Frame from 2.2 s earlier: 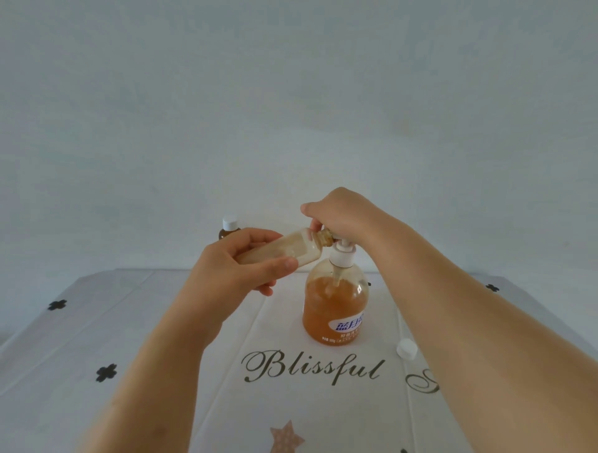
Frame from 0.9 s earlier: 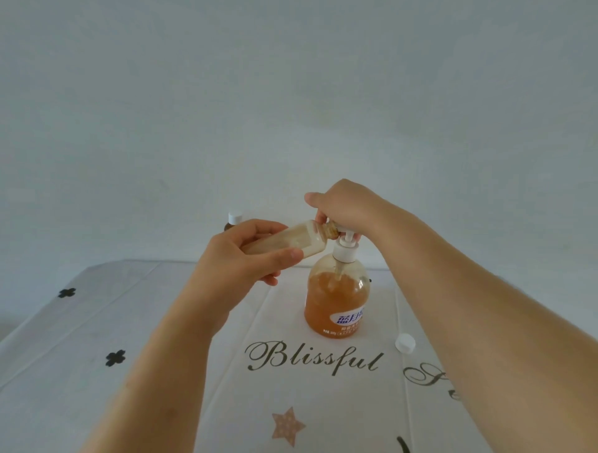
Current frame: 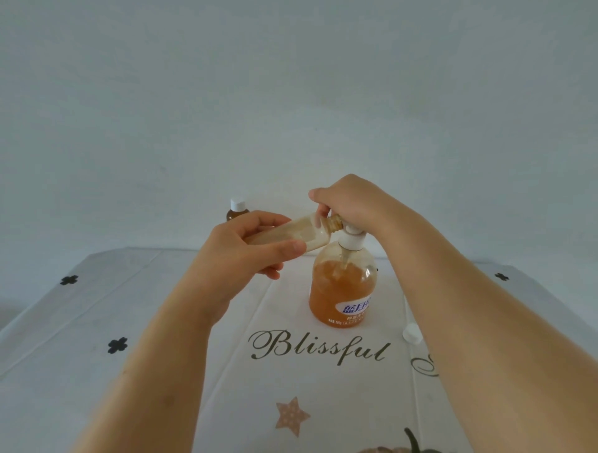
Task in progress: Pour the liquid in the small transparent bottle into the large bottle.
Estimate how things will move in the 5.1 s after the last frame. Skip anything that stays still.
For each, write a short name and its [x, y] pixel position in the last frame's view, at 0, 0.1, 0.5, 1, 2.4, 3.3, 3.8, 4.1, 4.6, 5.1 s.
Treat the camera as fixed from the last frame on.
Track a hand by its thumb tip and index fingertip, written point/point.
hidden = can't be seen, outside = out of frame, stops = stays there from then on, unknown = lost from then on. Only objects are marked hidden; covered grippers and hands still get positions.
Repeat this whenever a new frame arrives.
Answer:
right hand: [314, 194]/[317, 223] [315, 190]/[321, 219] [310, 182]/[319, 220] [317, 188]/[318, 220] [311, 187]/[321, 217] [315, 193]/[319, 219] [314, 179]/[320, 218] [320, 189]/[318, 221] [324, 194]/[318, 223] [328, 174]/[325, 200]

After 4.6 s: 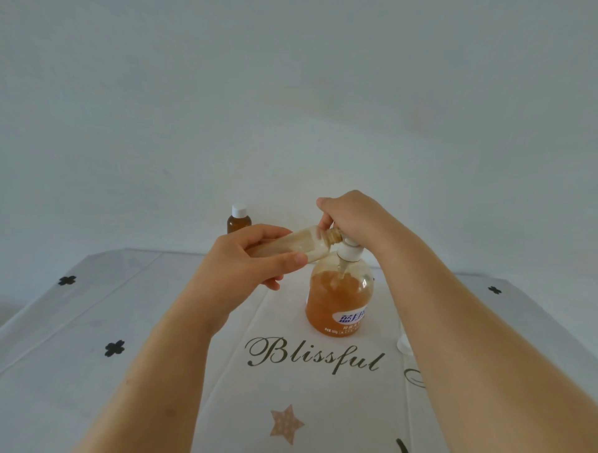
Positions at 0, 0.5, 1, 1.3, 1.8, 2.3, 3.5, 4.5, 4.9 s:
right hand: [324, 204]/[318, 232] [329, 185]/[325, 210] [324, 202]/[320, 229] [322, 202]/[317, 230] [324, 196]/[324, 220] [315, 195]/[319, 229] [310, 196]/[319, 224] [319, 196]/[323, 222] [322, 200]/[320, 227]

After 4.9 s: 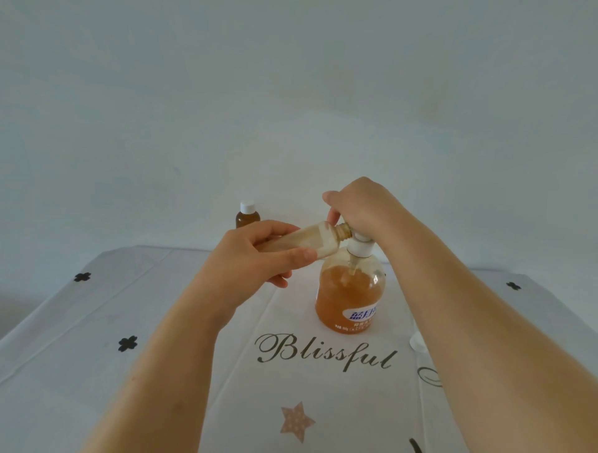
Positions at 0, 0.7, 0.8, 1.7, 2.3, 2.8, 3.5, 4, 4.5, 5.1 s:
right hand: [331, 195]/[329, 223] [328, 196]/[335, 220] [326, 196]/[334, 220] [329, 193]/[333, 219] [323, 193]/[330, 220] [328, 178]/[330, 217] [325, 199]/[329, 222] [328, 185]/[332, 216] [324, 191]/[330, 217] [328, 188]/[330, 218]

